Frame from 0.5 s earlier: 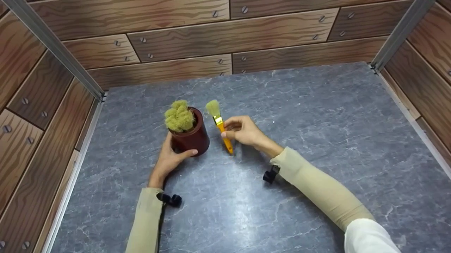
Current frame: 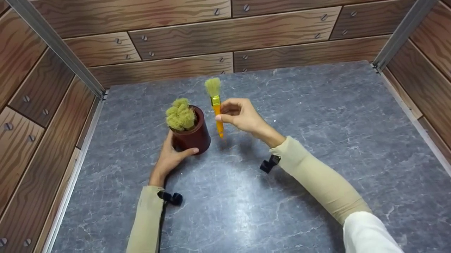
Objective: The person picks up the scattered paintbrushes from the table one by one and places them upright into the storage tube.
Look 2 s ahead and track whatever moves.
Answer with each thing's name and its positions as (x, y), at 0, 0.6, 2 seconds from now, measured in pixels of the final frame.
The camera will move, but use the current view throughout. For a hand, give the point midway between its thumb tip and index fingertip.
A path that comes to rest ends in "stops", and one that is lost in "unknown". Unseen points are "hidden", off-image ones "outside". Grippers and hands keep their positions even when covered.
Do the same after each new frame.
orange-handled paintbrush: (216, 108) (206, 93) (192, 90)
right hand: (223, 119) (214, 105) (200, 99)

